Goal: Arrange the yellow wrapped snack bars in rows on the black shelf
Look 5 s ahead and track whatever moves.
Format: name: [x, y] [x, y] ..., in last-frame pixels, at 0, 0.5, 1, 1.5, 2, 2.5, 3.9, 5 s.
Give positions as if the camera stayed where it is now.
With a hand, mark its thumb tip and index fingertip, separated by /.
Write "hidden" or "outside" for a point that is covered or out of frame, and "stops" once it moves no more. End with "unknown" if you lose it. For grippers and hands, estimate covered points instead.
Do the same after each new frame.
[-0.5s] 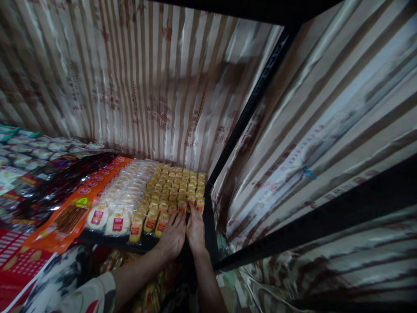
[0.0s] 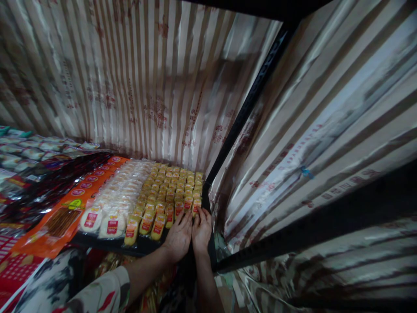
yellow wrapped snack bar: [158, 228] [158, 228] [158, 228] [158, 228] [158, 228] [158, 228] [158, 228] [158, 216]
left hand: [192, 234]/[195, 219] [196, 236]/[198, 219] [198, 233]/[197, 217] [197, 231]/[199, 216] [198, 229]/[200, 217] [188, 263]/[191, 259] [112, 306]/[127, 297] [160, 241]/[162, 224]
right hand: [199, 215]/[197, 207] [202, 215]/[199, 207] [203, 197]/[198, 193] [206, 192]/[201, 187] [209, 193]/[205, 189] [199, 240]/[198, 227] [170, 233]/[164, 215] [170, 232]/[166, 213]

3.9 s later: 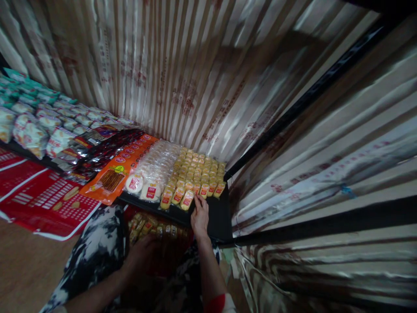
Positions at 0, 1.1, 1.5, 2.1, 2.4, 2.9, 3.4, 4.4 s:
yellow wrapped snack bar: [187, 201] [188, 193] [188, 191] stops
left hand: [152, 249]/[162, 246] [190, 213]/[192, 200] [191, 212]/[191, 198] [191, 211]/[192, 198] [190, 209]/[193, 197] [191, 210]/[193, 200] [191, 210]/[193, 199] [187, 206]/[186, 191]
right hand: [198, 209]/[194, 193] [198, 208]/[195, 193] [197, 207]/[194, 193] [195, 205]/[195, 192] [195, 203]/[194, 191] [197, 198]/[197, 188] [195, 194]/[198, 185] [195, 194]/[201, 185]

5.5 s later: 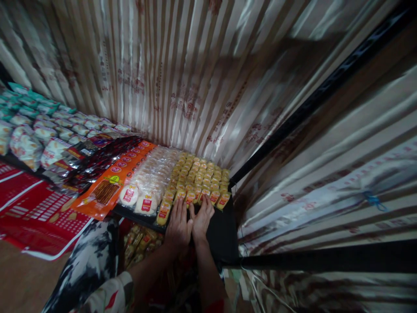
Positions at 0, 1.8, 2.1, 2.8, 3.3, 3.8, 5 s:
left hand: [189, 220]/[187, 204] [200, 212]/[203, 195] [199, 210]/[205, 197] [198, 173]/[196, 167] [208, 176]/[207, 169] [198, 213]/[206, 205] [159, 271]/[170, 263]
right hand: [194, 204]/[204, 195] [192, 206]/[205, 196] [190, 206]/[200, 195] [184, 199]/[204, 195] [184, 200]/[204, 196] [189, 205]/[197, 195] [187, 219]/[189, 207]

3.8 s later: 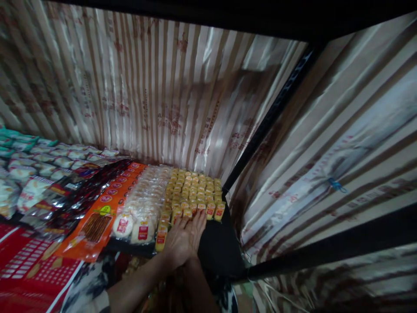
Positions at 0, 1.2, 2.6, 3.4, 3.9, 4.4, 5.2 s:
yellow wrapped snack bar: hidden hidden hidden hidden [170, 292] [173, 289] [193, 284]
left hand: [195, 230]/[203, 220] [164, 307]/[175, 294] [157, 307]/[167, 298] unknown
right hand: [186, 223]/[193, 210] [186, 239]/[187, 225] [180, 253]/[176, 243] [173, 294]/[167, 287] [172, 292]/[169, 273] [179, 295]/[180, 273] [206, 289]/[201, 275]

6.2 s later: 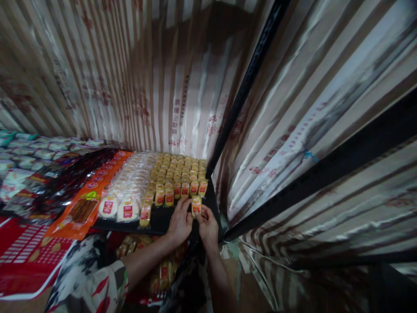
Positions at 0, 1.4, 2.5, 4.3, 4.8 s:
yellow wrapped snack bar: [196, 207] [211, 165] [210, 163] [207, 169] [207, 169]
left hand: [188, 214]/[193, 199] [210, 165]/[211, 158] [211, 167]/[211, 164] unknown
right hand: [197, 211]/[199, 206] [201, 195]/[204, 185] [201, 196]/[206, 186] [138, 274]/[134, 268] [142, 262]/[141, 261]

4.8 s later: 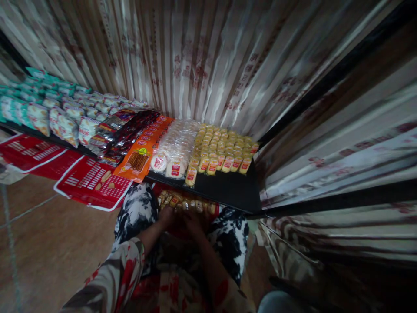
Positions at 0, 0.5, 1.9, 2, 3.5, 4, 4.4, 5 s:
yellow wrapped snack bar: hidden [189, 210] [235, 202] [236, 202] [261, 149] [262, 147] [265, 146] [258, 155]
left hand: [177, 213]/[176, 215] [188, 208]/[186, 207] [240, 210]/[238, 199] [244, 208]/[242, 200] [264, 152]/[262, 149] [263, 149]/[264, 147] [268, 153]/[271, 152] [195, 223]/[203, 223]
right hand: [183, 214]/[181, 212] [193, 213]/[187, 210] [250, 202]/[249, 196] [251, 199]/[249, 194] [242, 178]/[251, 168] [241, 179]/[249, 168] [241, 180]/[246, 170] [238, 177]/[237, 171]

